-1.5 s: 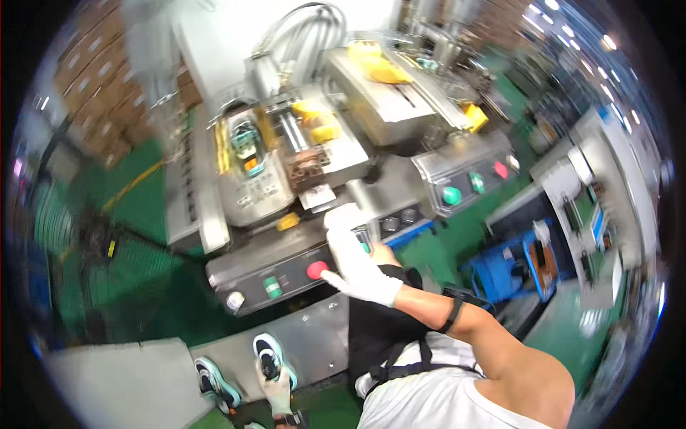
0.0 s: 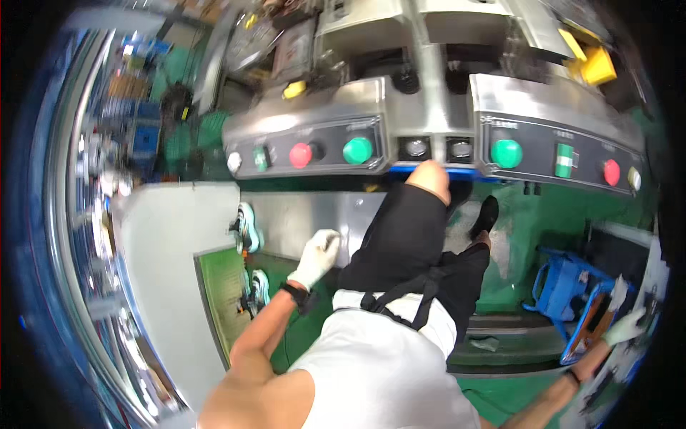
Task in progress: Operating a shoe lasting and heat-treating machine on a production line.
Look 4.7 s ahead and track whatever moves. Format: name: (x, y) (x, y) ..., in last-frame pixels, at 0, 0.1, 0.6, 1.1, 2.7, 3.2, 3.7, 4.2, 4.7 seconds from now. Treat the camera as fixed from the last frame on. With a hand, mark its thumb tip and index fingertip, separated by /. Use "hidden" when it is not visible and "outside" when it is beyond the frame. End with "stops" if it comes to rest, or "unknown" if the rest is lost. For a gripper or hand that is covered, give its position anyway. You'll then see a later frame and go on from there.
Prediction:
black and turquoise sneaker: (256, 292) (256, 292) (262, 286) (280, 259) (575, 274) (581, 249) (561, 7) (540, 10) (544, 6)
black and turquoise sneaker: hidden hidden hidden hidden (532, 5) outside (420, 250) (409, 237) (413, 240)
left hand: (337, 241)/(337, 237) (331, 249)/(330, 246) (287, 288)/(277, 283) (318, 261)/(314, 252) outside unknown

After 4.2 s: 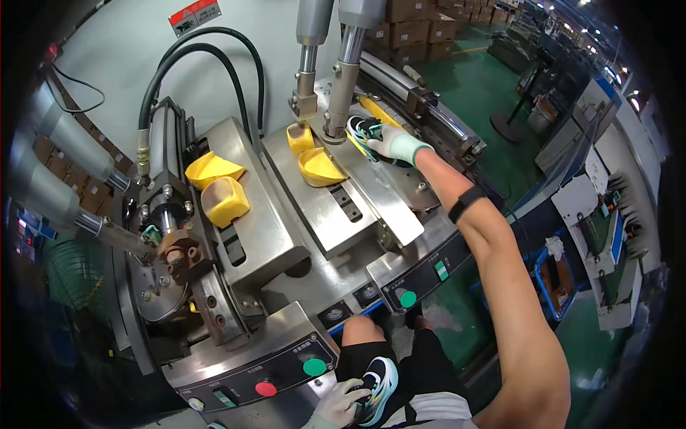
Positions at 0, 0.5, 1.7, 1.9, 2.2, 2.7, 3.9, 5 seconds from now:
black and turquoise sneaker: (152, 234) hidden hidden hidden hidden hidden (188, 248) outside
black and turquoise sneaker: (373, 139) (387, 146) (387, 146) (387, 146) (387, 146) (387, 146) (387, 146) hidden
black and turquoise sneaker: hidden hidden hidden hidden outside outside (398, 377) (269, 340)
left hand: (356, 405)/(367, 394) (364, 399)/(376, 387) (361, 411)/(363, 398) (312, 428)/(307, 420) outside outside (190, 273)/(169, 253) outside
right hand: (371, 148)/(385, 131) (370, 312)/(380, 274) (606, 281)/(607, 291) (589, 286)/(594, 282) (470, 324)/(479, 311) (461, 289)/(466, 269) (422, 391)/(401, 357) (296, 363)/(291, 340)

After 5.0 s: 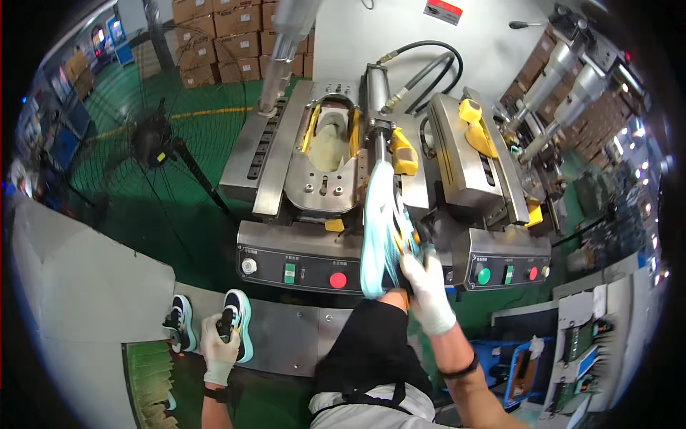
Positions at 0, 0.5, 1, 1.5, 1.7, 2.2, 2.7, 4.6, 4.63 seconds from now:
black and turquoise sneaker: (234, 325) (221, 324) (232, 328) (289, 348) (414, 352) (589, 348) (583, 338) hidden hidden
black and turquoise sneaker: (388, 228) (344, 134) (323, 140) (323, 140) (323, 140) hidden hidden hidden hidden
black and turquoise sneaker: hidden hidden hidden hidden hidden hidden hidden (327, 356) (346, 353)
left hand: (232, 333)/(221, 318) (253, 349)/(231, 332) (254, 347)/(233, 331) (270, 348)/(272, 336) (377, 351)/(377, 324) (480, 392)/(502, 379) (368, 350)/(363, 343) (329, 347)/(327, 340) (346, 343)/(345, 336)
right hand: (403, 254)/(397, 241) (334, 141)/(344, 138) (308, 212)/(317, 170) (354, 333)/(371, 295) (374, 387)/(398, 347) (570, 342)/(579, 351) (576, 344)/(578, 347) (343, 365)/(345, 332) (351, 362)/(356, 330)

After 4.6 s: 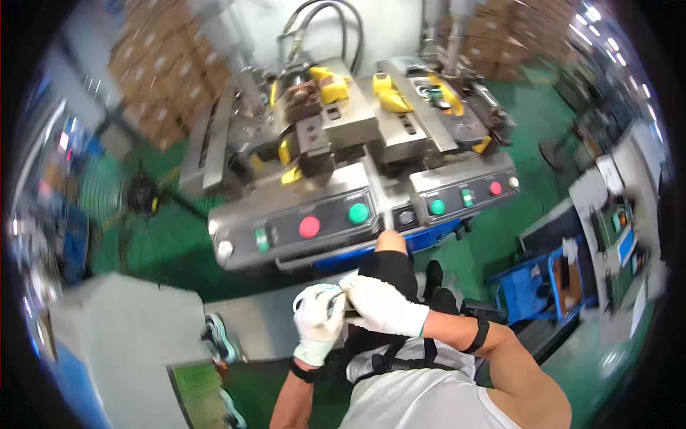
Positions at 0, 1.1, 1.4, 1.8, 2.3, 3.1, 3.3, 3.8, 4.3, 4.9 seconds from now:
black and turquoise sneaker: (434, 97) (411, 100) (433, 92) (464, 213) (401, 271) (444, 269) (513, 256) (608, 226) hidden hidden
black and turquoise sneaker: (325, 301) (493, 260) (498, 238) (502, 147) (428, 96) (462, 92) stops
left hand: (340, 300)/(336, 293) (413, 91)/(419, 85) (429, 75)/(433, 69) (419, 232)/(438, 219) (375, 296)/(386, 286) (415, 281)/(424, 268) (483, 279)/(501, 267) (476, 309)/(492, 295) (383, 306)/(386, 291) (237, 415)/(225, 413)
right hand: (353, 317)/(344, 284) (485, 294)/(475, 291) (491, 272)/(475, 271) (503, 169)/(504, 172) (427, 105)/(436, 104) (456, 267)/(478, 227) (466, 318)/(504, 280) (607, 226)/(609, 229) (595, 237)/(594, 238) (457, 263)/(462, 248)

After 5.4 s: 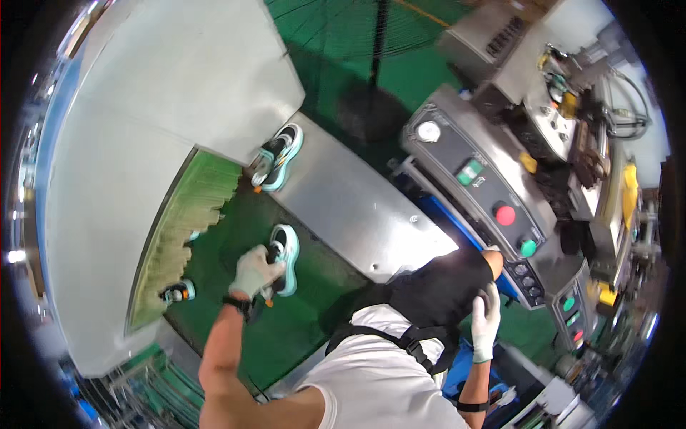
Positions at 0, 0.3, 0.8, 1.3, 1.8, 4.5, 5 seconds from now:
black and turquoise sneaker: (556, 86) (556, 86) (544, 95) (520, 79) (402, 153) outside hidden
black and turquoise sneaker: (280, 261) (490, 288) (565, 308) (556, 313) (657, 224) hidden hidden
left hand: (283, 265)/(266, 260) (403, 292)/(424, 255) (535, 99)/(538, 77) (533, 72)/(521, 56) (373, 160)/(370, 134) (462, 336)/(476, 324) (288, 243)/(288, 246)
right hand: (478, 299)/(490, 285) (443, 275)/(426, 265) (500, 322)/(503, 296) (516, 350)/(508, 314) (564, 248)/(557, 235) (533, 425)/(526, 428) (494, 322)/(496, 320)

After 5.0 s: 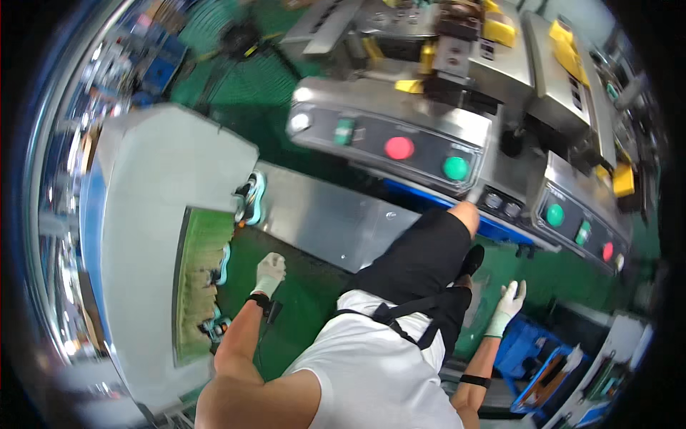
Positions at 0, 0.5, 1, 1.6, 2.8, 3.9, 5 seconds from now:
black and turquoise sneaker: hidden hidden hidden hidden (575, 105) (452, 237) (551, 366)
black and turquoise sneaker: (214, 325) (213, 334) (213, 324) (342, 243) (586, 287) (580, 106) hidden
left hand: (281, 257)/(283, 260) (214, 338)/(208, 348) (221, 332)/(216, 328) (377, 243)/(379, 221) (588, 98)/(591, 98) (407, 242)/(421, 247) (524, 363)/(540, 374)
right hand: (516, 282)/(522, 280) (515, 252)/(527, 240) (520, 258)/(533, 244) (399, 269)/(415, 225) (525, 316)/(511, 299) (573, 109)/(582, 113) (491, 355)/(527, 375)

